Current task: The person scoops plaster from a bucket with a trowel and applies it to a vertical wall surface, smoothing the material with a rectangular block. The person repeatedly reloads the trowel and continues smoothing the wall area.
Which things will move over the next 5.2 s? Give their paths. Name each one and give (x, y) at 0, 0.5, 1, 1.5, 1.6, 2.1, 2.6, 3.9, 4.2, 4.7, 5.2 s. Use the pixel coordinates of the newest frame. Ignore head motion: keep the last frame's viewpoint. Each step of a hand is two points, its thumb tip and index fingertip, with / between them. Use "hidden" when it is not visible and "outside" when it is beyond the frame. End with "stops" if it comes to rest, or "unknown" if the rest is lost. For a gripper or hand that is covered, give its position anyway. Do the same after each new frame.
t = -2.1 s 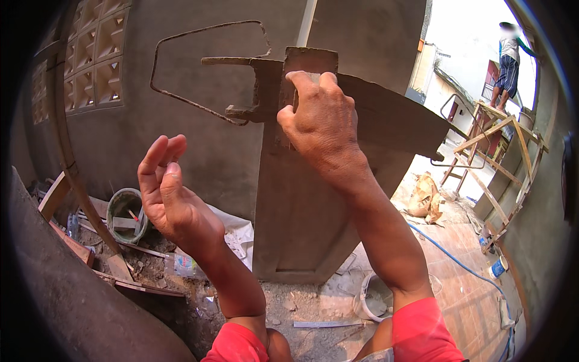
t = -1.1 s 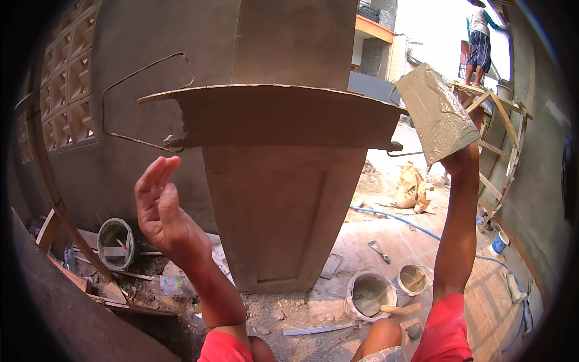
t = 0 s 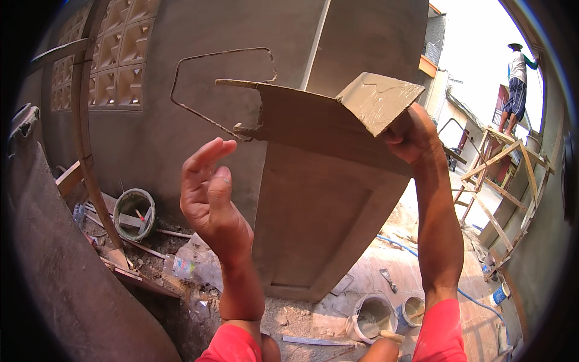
rectangular plastering float with wooden handle: (379, 101) (318, 79) (398, 116) (361, 156) (354, 150) (381, 153) (282, 127) (325, 127) (239, 110) (371, 229) (390, 219)
left hand: (224, 174)/(215, 141) (200, 169)/(191, 141) (206, 169)/(201, 143) (217, 170)/(211, 142) (217, 170)/(211, 142) (214, 173)/(208, 145) (196, 180)/(189, 147) (180, 199)/(167, 157) (143, 225)/(125, 177) (141, 230)/(135, 179) (158, 198)/(148, 128)
right hand: (387, 98)/(378, 99) (329, 78)/(317, 80) (398, 136)/(392, 116) (370, 160)/(379, 139) (359, 158)/(368, 137) (388, 162)/(399, 141) (289, 142)/(294, 117) (322, 144)/(346, 117) (234, 131)/(252, 97) (387, 227)/(383, 207) (398, 231)/(400, 216)

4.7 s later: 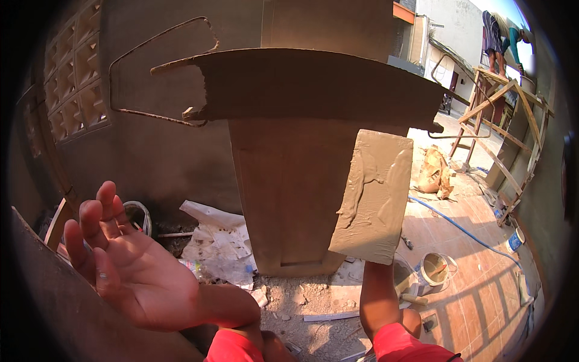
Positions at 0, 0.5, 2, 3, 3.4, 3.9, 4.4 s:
rectangular plastering float with wooden handle: (374, 196) (394, 179) (286, 171) (233, 176) (232, 188) (370, 197) (385, 178)
left hand: (97, 271)/(71, 222) (78, 246)/(60, 166) (83, 287)/(47, 218) (81, 282)/(45, 219) (88, 287)/(53, 220) (112, 244)/(90, 173) (157, 257)/(125, 158)
right hand: (392, 192)/(383, 168) (405, 191)/(405, 173) (282, 181)/(289, 157) (258, 176)/(237, 159) (260, 188)/(241, 167) (362, 215)/(364, 195) (405, 178)/(397, 160)

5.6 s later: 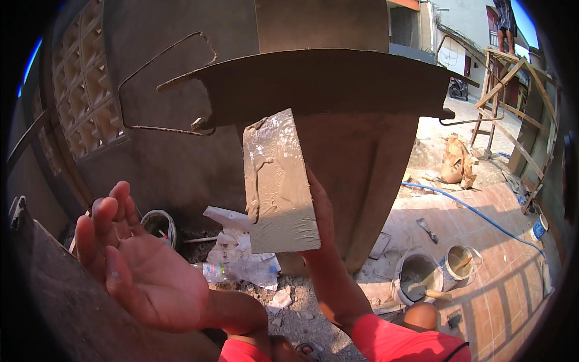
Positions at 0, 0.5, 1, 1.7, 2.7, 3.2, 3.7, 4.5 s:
rectangular plastering float with wooden handle: (279, 184) (432, 180) (463, 130) (432, 106) (479, 76) (433, 93) (350, 105) (436, 91)
left hand: (111, 265)/(80, 211) (247, 197)/(227, 128) (333, 46)/(347, 29) (322, 37)/(338, 40) (322, 41)/(333, 47) (313, 36)/(329, 34) unknown
right hand: (301, 176)/(288, 157) (447, 181)/(436, 160) (476, 138)/(480, 114) (448, 103)/(448, 80) (498, 82)/(494, 64) (439, 98)/(455, 85) (381, 109)/(369, 82) (434, 106)/(457, 88)

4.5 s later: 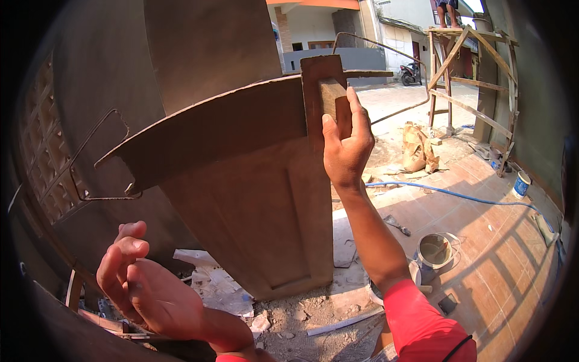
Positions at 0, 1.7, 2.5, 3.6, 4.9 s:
rectangular plastering float with wooden handle: (327, 102) (283, 118) (309, 115) (267, 136) (285, 103)
left hand: (133, 283)/(113, 244) (160, 294)/(142, 253) (117, 310)/(91, 291) (98, 298)/(84, 272) (104, 301)/(84, 279)
right hand: (329, 119)/(352, 91) (286, 136)/(307, 107) (315, 124)/(337, 103) (278, 152)/(280, 95) (292, 112)/(314, 77)

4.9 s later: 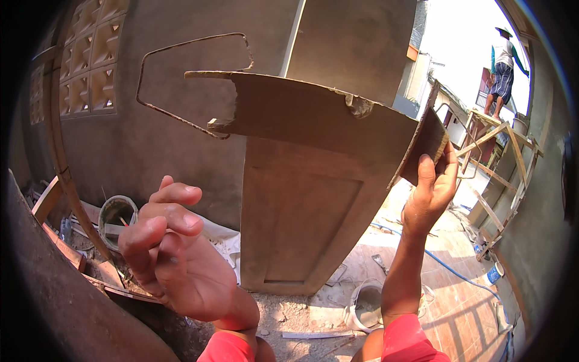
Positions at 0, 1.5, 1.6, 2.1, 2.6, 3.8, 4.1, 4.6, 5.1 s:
rectangular plastering float with wooden handle: (422, 140) (439, 186) (433, 181) (388, 143) (425, 155) (308, 115) (198, 114) (381, 155) (400, 146)
left hand: (172, 258)/(153, 214) (268, 255)/(270, 221) (293, 254)/(294, 221) (341, 254)/(347, 215) (328, 261)/(345, 224) (166, 284)/(146, 268) (156, 301)/(130, 295) (188, 277)/(176, 265) (174, 274)/(153, 256)
right hand: (432, 152)/(443, 135) (444, 203)/(447, 185) (436, 194)/(442, 178) (378, 165)/(404, 150) (423, 168)/(440, 161) (299, 137)/(332, 117) (218, 132)/(241, 98) (400, 179)/(390, 155) (404, 159)/(423, 149)

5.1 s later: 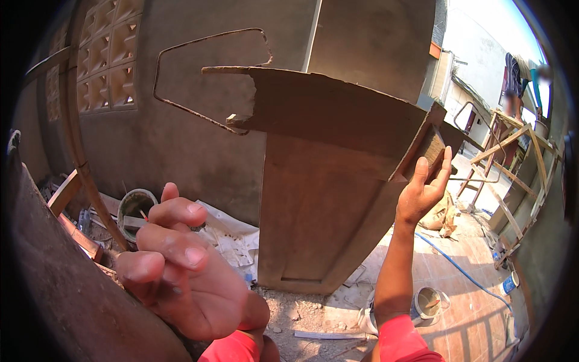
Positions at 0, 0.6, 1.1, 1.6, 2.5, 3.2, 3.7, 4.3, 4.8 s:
rectangular plastering float with wooden handle: (422, 145) (245, 103) (396, 210) (402, 212) (375, 203) (293, 192) (281, 201) (347, 218) (356, 226)
left hand: (175, 272)/(147, 255) (132, 286)/(99, 275) (142, 302)/(113, 295) (163, 332)/(147, 329) (159, 353)/(146, 350) (131, 341)/(105, 336) (126, 338)/(103, 332) (147, 230)/(134, 186) (294, 170)/(247, 157)
right hand: (426, 159)/(446, 149) (244, 125)/(265, 89) (402, 234)/(402, 204) (413, 226)/(412, 209) (383, 218)/(384, 197) (313, 203)/(307, 182) (293, 210)/(282, 192) (362, 230)/(349, 210) (373, 239)/(360, 221)

